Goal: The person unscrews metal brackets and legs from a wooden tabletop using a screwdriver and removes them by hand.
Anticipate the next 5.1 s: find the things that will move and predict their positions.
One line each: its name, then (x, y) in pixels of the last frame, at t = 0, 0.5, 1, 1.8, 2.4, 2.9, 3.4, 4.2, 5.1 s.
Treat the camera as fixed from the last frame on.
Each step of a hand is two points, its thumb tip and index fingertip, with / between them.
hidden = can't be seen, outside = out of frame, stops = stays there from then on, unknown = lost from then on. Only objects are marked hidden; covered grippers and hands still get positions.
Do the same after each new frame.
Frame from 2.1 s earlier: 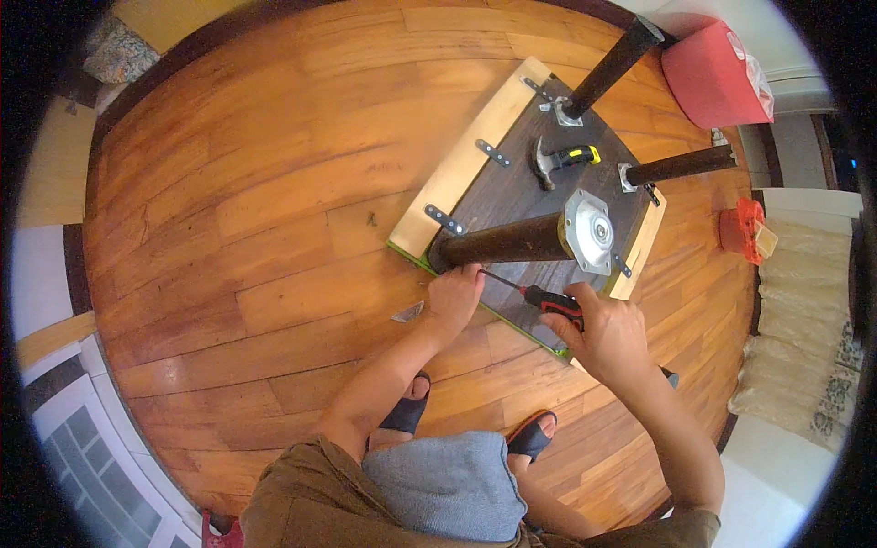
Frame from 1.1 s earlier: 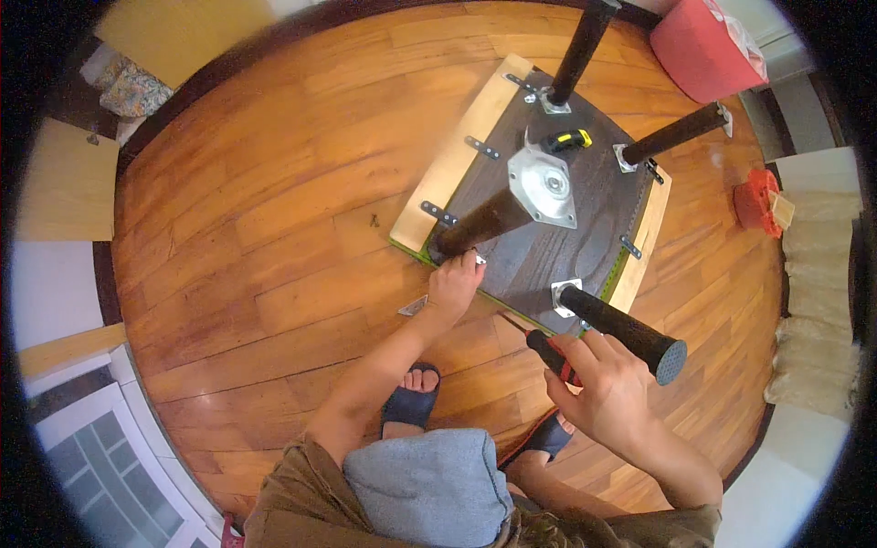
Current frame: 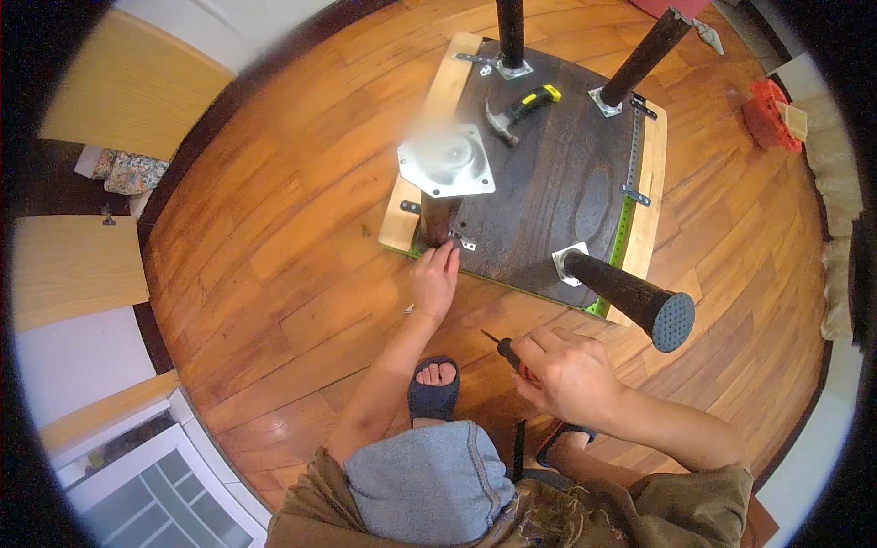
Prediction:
red and black screwdriver: (510, 352) (512, 329) (528, 288) (521, 282) (530, 287) (506, 319) (485, 330) stops
dark wooden table leg with metal plate: (440, 205) (440, 205) (440, 206) (389, 224) (388, 230) (389, 217) (398, 251) (422, 238) (333, 245)
metal corner bracket: (463, 241) (463, 241) (463, 241) (458, 238) (460, 239) (456, 236) (458, 240) (467, 242) (376, 218)
left hand: (456, 252)/(450, 242) (433, 276)/(427, 277) (436, 248)/(424, 219) (418, 245)/(413, 220) (422, 233)/(410, 217) (412, 245)/(405, 218) (423, 263)/(419, 241) (427, 269)/(418, 248) (302, 237)/(317, 229)
right hand: (526, 378)/(525, 351) (516, 348)/(529, 328) (550, 298)/(557, 298) (560, 298)/(558, 297) (566, 304)/(569, 301) (540, 316)/(540, 317) (517, 337)/(535, 341) (492, 292)/(502, 229) (497, 289)/(507, 227)

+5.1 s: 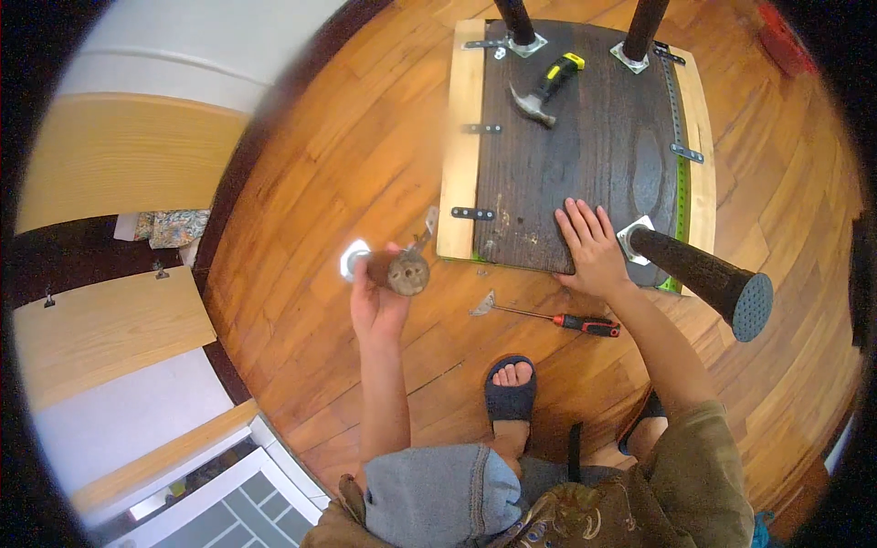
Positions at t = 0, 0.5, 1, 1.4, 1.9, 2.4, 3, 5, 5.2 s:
dark wooden table leg with metal plate: (384, 267) (403, 281) (390, 315) (391, 272) (391, 241) (401, 228) (418, 238) (417, 293) (427, 281)
metal corner bracket: (426, 227) (449, 253) (470, 278) (486, 296) (469, 275) (453, 254) hidden hidden hidden
left hand: (355, 261)/(368, 250) (375, 271)/(393, 262) (404, 310)/(401, 298) (420, 277)/(400, 245) (372, 243)/(384, 224) (422, 227)/(405, 211) (477, 240)/(454, 218) (464, 281)/(443, 252) (473, 275)/(457, 242)
right hand: (564, 278)/(563, 212) (446, 320)/(472, 253) (482, 283)/(480, 276) (492, 254)/(489, 251) (455, 250)/(454, 255) (470, 237)/(447, 251) (482, 232)/(453, 250) (473, 238)/(449, 246) (482, 233)/(456, 239)

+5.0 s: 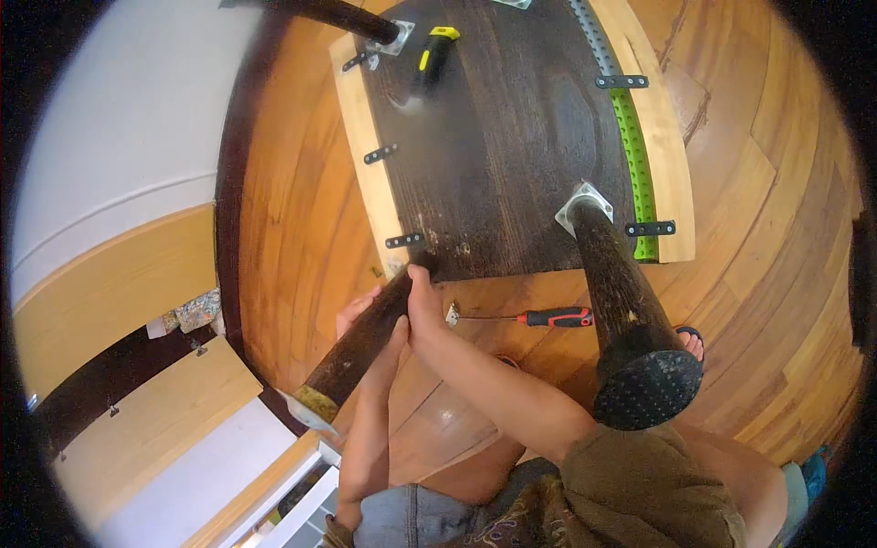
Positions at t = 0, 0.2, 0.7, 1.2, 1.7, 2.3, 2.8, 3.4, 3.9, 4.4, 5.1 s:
dark wooden table leg with metal plate: (367, 336) (370, 324) (348, 306) (335, 277) (327, 319) (363, 329) (385, 336) (394, 325) (392, 353) (395, 356) (409, 375)
metal corner bracket: hidden hidden hidden (401, 281) (402, 328) (396, 334) (417, 329) (418, 317) (416, 316) (426, 311) (400, 294)
left hand: (403, 314)/(371, 299) (407, 308)/(376, 288) (393, 287)/(365, 274) (360, 266)/(342, 261) (295, 312)/(313, 305) (340, 333)/(368, 332) (414, 334)/(378, 310) (418, 321)/(390, 298) (421, 331)/(393, 305) (425, 334)/(406, 305) (393, 316)/(418, 324)
right hand: (411, 262)/(396, 275) (417, 256)/(398, 267) (408, 249)/(395, 265) (412, 257)/(397, 272) (411, 299)/(394, 279) (381, 344)/(388, 336) (404, 342)/(418, 337) (422, 331)/(436, 321) (424, 327)/(437, 317) (421, 331)/(444, 328) (573, 316)/(576, 305)

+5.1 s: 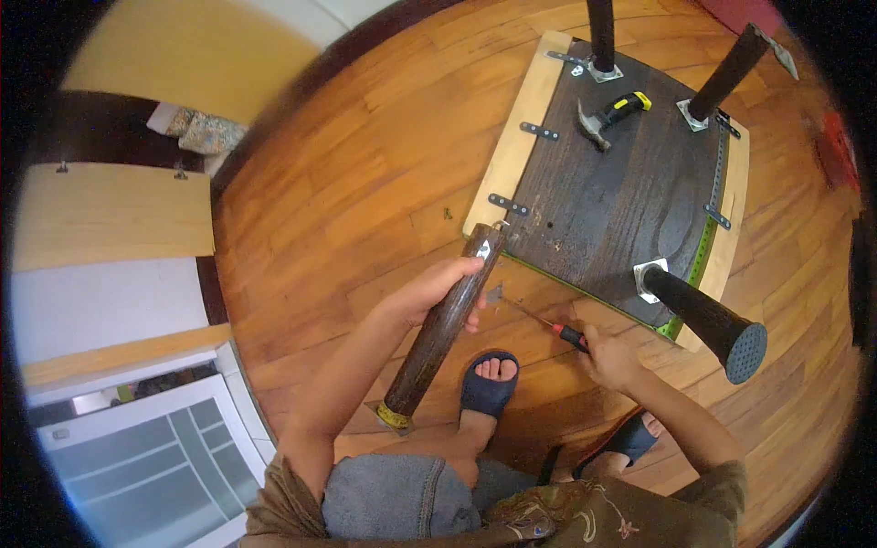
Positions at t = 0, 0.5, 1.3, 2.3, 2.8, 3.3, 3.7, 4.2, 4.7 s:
red and black screwdriver: (563, 332) (598, 340) (600, 337) (580, 336) (580, 341) (561, 344) (554, 348) (539, 341) (538, 346)
dark wooden table leg with metal plate: (443, 322) (456, 338) (458, 333) (448, 339) (447, 335) (433, 353) (423, 365) stops
metal corner bracket: (491, 244) (501, 259) (520, 249) (507, 264) (509, 275) (495, 289) (490, 302) (479, 296) (487, 300)
left hand: (477, 257)/(479, 281) (498, 276)/(492, 288) (501, 278)/(487, 267) (490, 296)/(482, 295) (485, 305)/(475, 284) (469, 327)/(465, 309) (467, 334)/(461, 321) (460, 334)/(453, 321) (465, 336)/(461, 320)
right hand: (587, 351)/(594, 344) (621, 386)/(622, 367) (627, 381)/(625, 358) (615, 360)/(608, 365) (623, 353)/(602, 367) (597, 367)/(599, 338) (591, 367)/(603, 349) (581, 375)/(587, 347) (578, 376)/(586, 338)

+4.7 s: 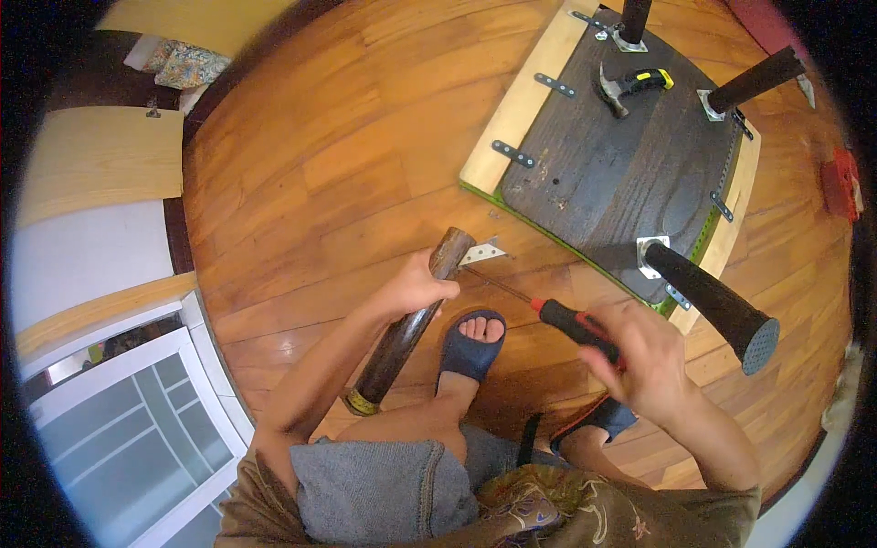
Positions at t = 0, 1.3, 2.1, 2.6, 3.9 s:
red and black screwdriver: (545, 308) (547, 307) (559, 298) (528, 279) hidden
dark wooden table leg with metal plate: (408, 322) (401, 317) (416, 299) (432, 247) (449, 277)
metal corner bracket: (482, 253) (477, 255) (487, 227) (492, 228) (511, 321)
left hand: (455, 290)/(452, 273) (448, 289)/(447, 276) (464, 269)/(455, 263) (458, 244)/(432, 213) (476, 283)/(459, 254)
right hand: (589, 346)/(603, 306) (585, 337)/(578, 308) (577, 325)/(578, 294) (541, 298)/(545, 276) (490, 300)/(489, 302)

